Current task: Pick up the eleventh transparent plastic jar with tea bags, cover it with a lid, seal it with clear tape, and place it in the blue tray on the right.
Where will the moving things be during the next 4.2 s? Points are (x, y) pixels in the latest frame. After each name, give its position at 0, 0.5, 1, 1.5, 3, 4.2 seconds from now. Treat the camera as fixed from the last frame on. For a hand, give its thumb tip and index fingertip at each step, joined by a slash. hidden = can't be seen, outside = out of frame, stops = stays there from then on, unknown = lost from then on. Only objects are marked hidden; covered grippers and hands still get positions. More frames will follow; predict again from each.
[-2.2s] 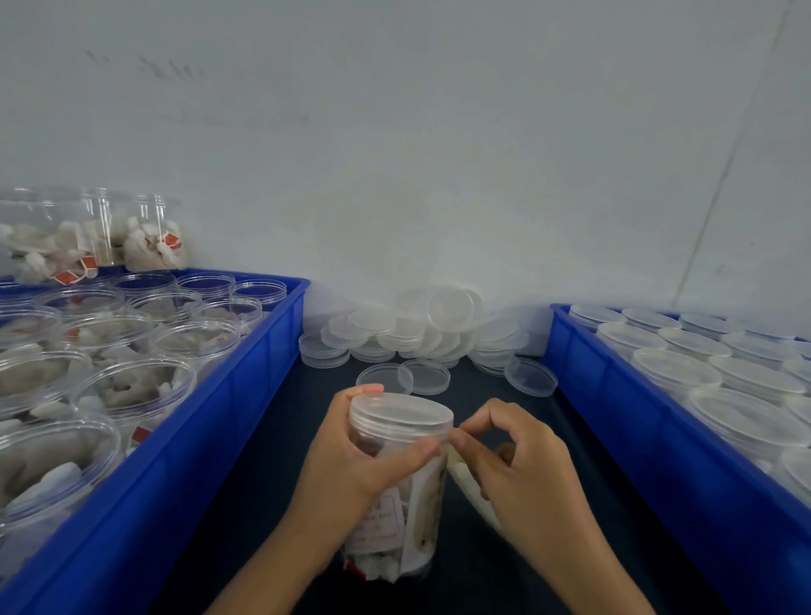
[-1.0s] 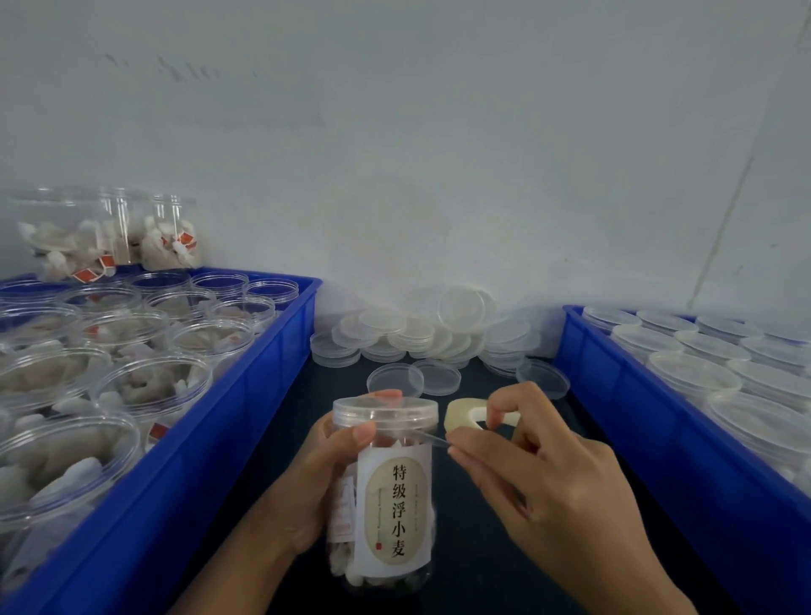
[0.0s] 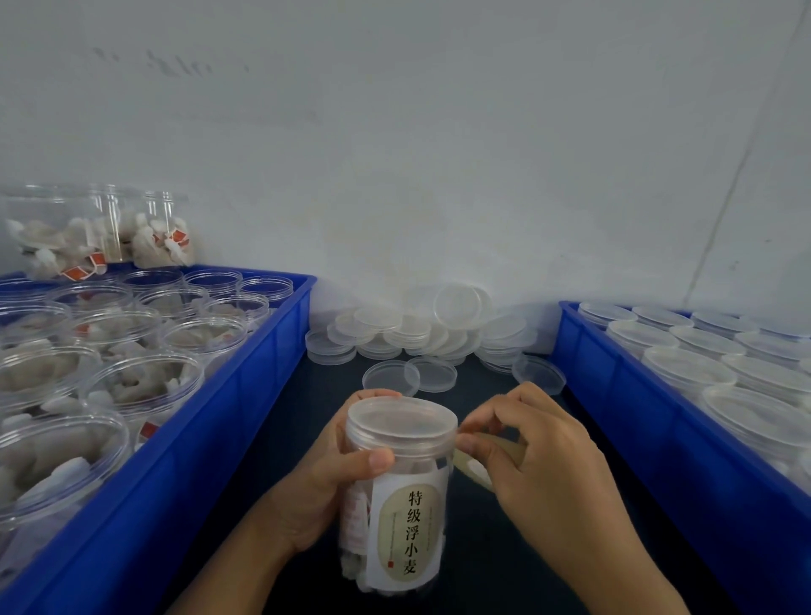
clear lidded jar with Chinese label: (395, 497) (402, 470) (402, 468) (402, 470) (418, 467) (425, 475)
roll of clear tape: (492, 462) (482, 465) (488, 455) (513, 437) (481, 407) (499, 471)
left hand: (403, 484)/(407, 406) (453, 480)/(401, 355) (471, 445)/(413, 358) (460, 453)/(419, 383) (473, 468)/(422, 381) (474, 457)/(430, 373)
right hand: (451, 437)/(456, 428) (449, 433)/(432, 378) (462, 429)/(469, 448) (461, 419)/(473, 447) (482, 383)/(473, 415) (493, 401)/(465, 402)

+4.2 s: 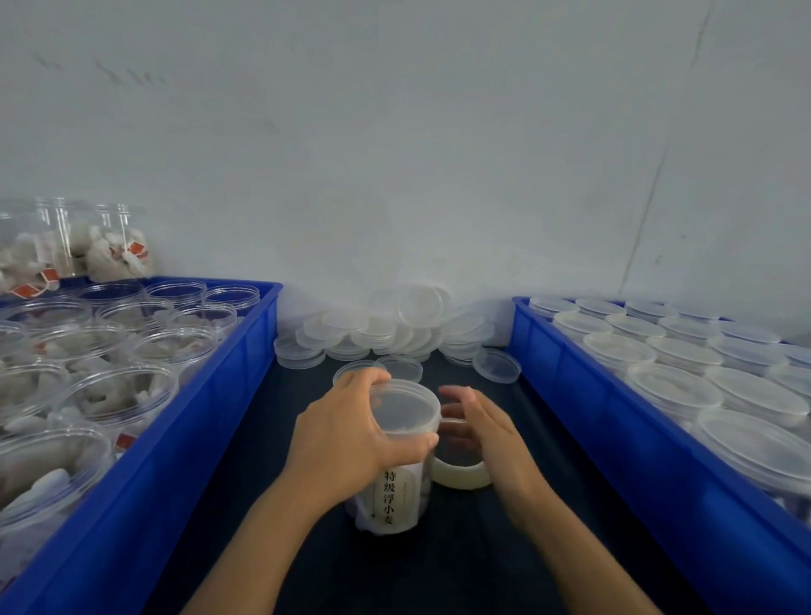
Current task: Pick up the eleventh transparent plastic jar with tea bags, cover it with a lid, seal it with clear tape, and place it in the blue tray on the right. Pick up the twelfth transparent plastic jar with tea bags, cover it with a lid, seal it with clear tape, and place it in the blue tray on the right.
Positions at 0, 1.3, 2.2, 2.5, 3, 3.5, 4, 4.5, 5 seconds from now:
clear lidded jar with Chinese label: (395, 459) outside outside outside hidden hidden hidden hidden hidden
clear plastic jar with tea bags: (46, 511) (46, 511) (46, 511) (46, 511) (46, 511) (46, 511) (30, 536) outside (333, 384)
left hand: (437, 439)/(397, 368) outside outside outside/(795, 418) (445, 361)/(429, 368) (130, 429)/(141, 417) (51, 542)/(46, 526) (64, 436)/(22, 436) (357, 354)/(341, 307)
right hand: (454, 390)/(429, 393) outside outside outside (443, 366)/(440, 384) (184, 410)/(152, 402) (109, 454)/(54, 482) (39, 395)/(53, 407) (360, 326)/(358, 335)

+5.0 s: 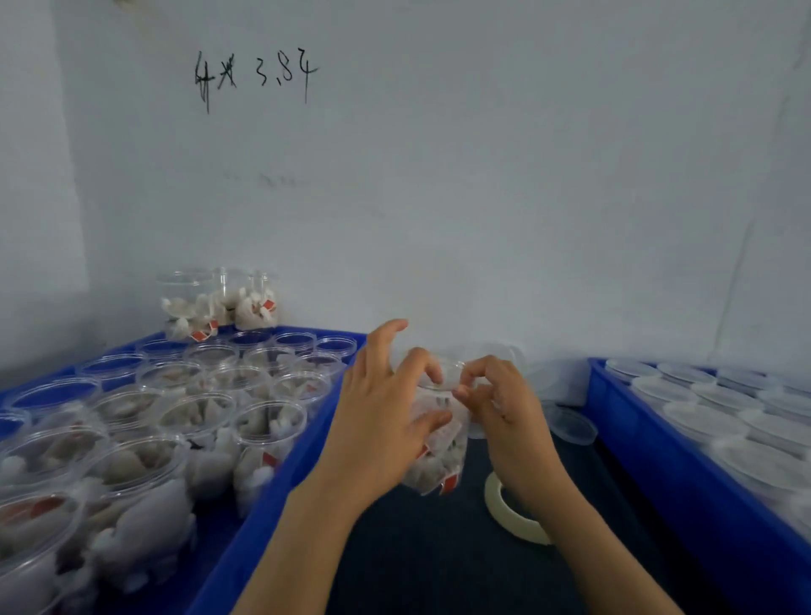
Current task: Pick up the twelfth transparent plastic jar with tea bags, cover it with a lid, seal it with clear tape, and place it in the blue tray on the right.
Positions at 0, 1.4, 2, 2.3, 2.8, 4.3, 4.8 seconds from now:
clear plastic jar with tea bags: (435, 431) (434, 460) (466, 464) (488, 488) (490, 488) (478, 486) (478, 486)
round translucent plastic lid: hidden hidden (540, 463) (539, 462) (566, 455) (529, 470) (525, 458)
left hand: (454, 409)/(444, 371) (459, 507)/(419, 434) (483, 526)/(437, 453) (494, 553)/(467, 462) (499, 550)/(475, 463) (492, 534)/(448, 440) (467, 473)/(494, 492)
right hand: (456, 386)/(457, 394) (457, 416)/(465, 417) (542, 457)/(529, 450) (536, 445)/(516, 439) (552, 445)/(546, 422) (516, 453)/(510, 422) (512, 447)/(497, 416)

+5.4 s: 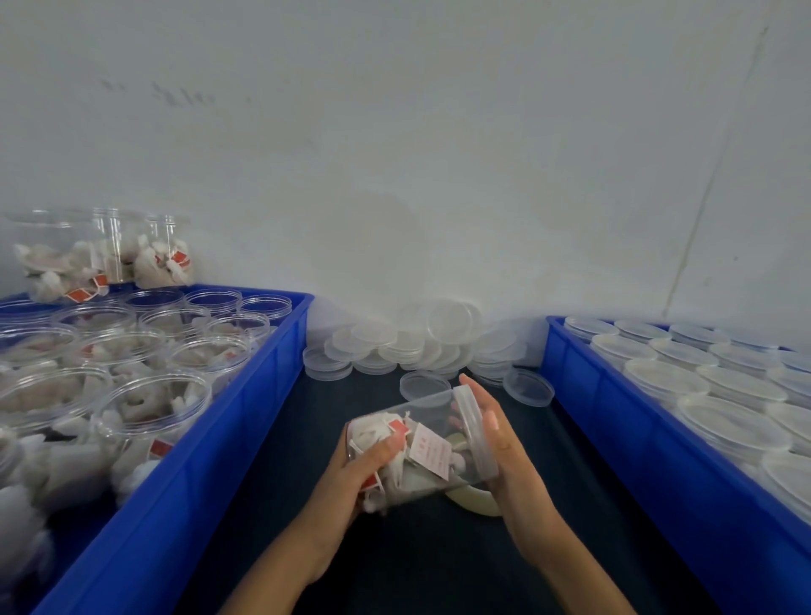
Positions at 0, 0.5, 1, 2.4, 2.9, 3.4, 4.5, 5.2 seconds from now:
roll of clear tape: (482, 484) (482, 484) (482, 484) (479, 457) (477, 469) (472, 477) (464, 483) (464, 479)
clear plastic jar with tea bags: (418, 450) (418, 454) (420, 459) (367, 443) (377, 435) (373, 426) stops
round translucent plastic lid: (474, 432) (474, 433) (477, 438) (367, 400) (378, 388) stops
left hand: (413, 439)/(403, 419) (419, 444)/(398, 421) (422, 452)/(397, 427) (413, 478)/(338, 388) (396, 450)/(339, 371) (447, 498)/(446, 463) (421, 479)/(425, 476) (419, 477)/(427, 473)
right hand: (451, 406)/(452, 372) (462, 417)/(452, 384) (469, 403)/(449, 396) (446, 464)/(456, 459) (431, 480)/(450, 498) (443, 516)/(446, 506) (419, 518)/(429, 512) (421, 514)/(429, 511)

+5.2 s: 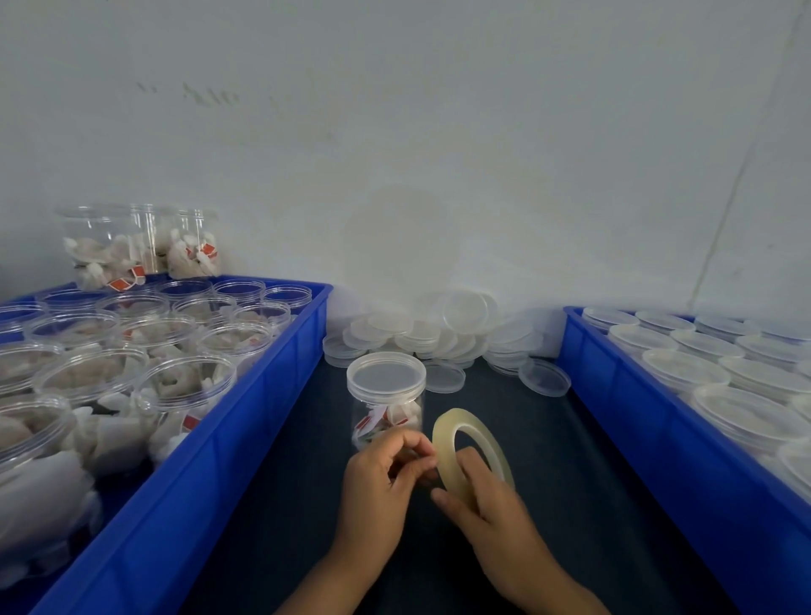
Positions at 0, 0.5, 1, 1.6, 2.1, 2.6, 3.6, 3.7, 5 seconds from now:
roll of clear tape: (473, 460) (474, 459) (472, 464) (474, 467) (474, 467) (498, 454) (484, 434) (488, 431) (496, 402)
clear plastic jar with tea bags: (387, 408) (387, 408) (387, 408) (387, 408) (387, 408) (387, 408) (388, 417) (402, 422) (433, 469)
round translucent plastic lid: (387, 374) (387, 374) (387, 374) (387, 374) (387, 374) (387, 374) (388, 374) (404, 378) (434, 400)
left hand: (429, 457)/(436, 453) (432, 458)/(440, 452) (429, 464)/(435, 467) (433, 464)/(438, 470) (432, 463)/(441, 469) (436, 453)/(449, 466) (420, 434)/(359, 360) (437, 440)/(379, 358) (436, 412)/(422, 367)
right hand: (430, 492)/(438, 489) (433, 488)/(441, 489) (431, 499)/(438, 491) (428, 502)/(437, 491) (429, 500)/(440, 494) (444, 465)/(473, 406) (461, 444)/(468, 471) (463, 441)/(471, 467) (457, 405)/(473, 443)

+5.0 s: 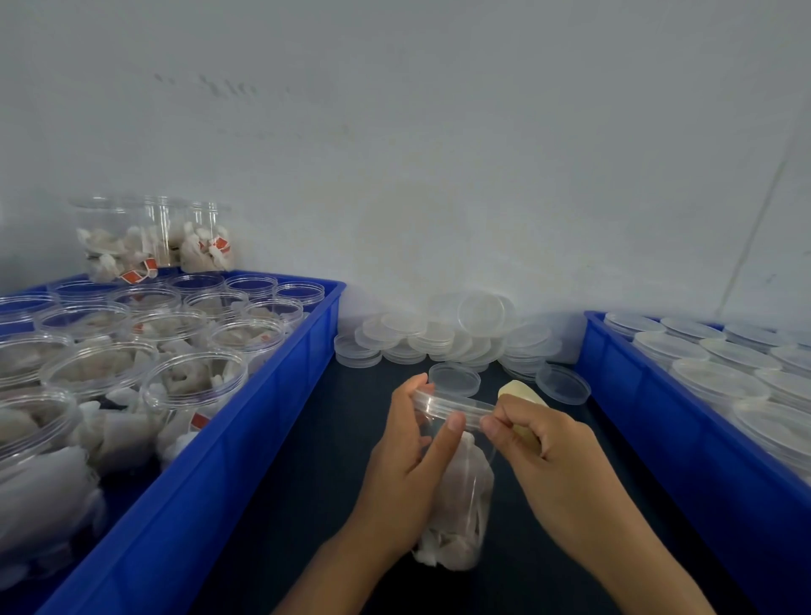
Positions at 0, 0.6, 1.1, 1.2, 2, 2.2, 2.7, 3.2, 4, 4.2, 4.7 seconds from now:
roll of clear tape: (523, 411) (523, 410) (537, 406) (533, 411) hidden hidden hidden (504, 430) hidden hidden hidden
clear plastic jar with tea bags: (454, 481) (454, 481) (455, 484) (456, 484) (460, 484) (455, 484) (435, 477) (421, 473) (418, 487) (422, 492) (424, 484)
round translucent plastic lid: (455, 406) (455, 408) (456, 408) (457, 409) (469, 412) (463, 410) (442, 409) (427, 401) (433, 412) (435, 415) (444, 409)
left hand: (459, 419)/(442, 371) (467, 416)/(444, 393) (470, 428)/(440, 398) (471, 429)/(439, 400) (479, 427)/(443, 377) (450, 428)/(433, 391) (488, 442)/(426, 371) (460, 427)/(423, 377) (448, 431)/(421, 394) (447, 410)/(428, 406) (397, 389)/(420, 406)
right hand: (481, 412)/(498, 454) (484, 412)/(501, 455) (489, 413)/(509, 449) (489, 413)/(514, 454) (505, 428)/(480, 375) (493, 423)/(467, 376) (467, 424)/(462, 389) (482, 425)/(466, 386) (503, 436)/(464, 375) (497, 437)/(458, 381) (500, 439)/(469, 384)

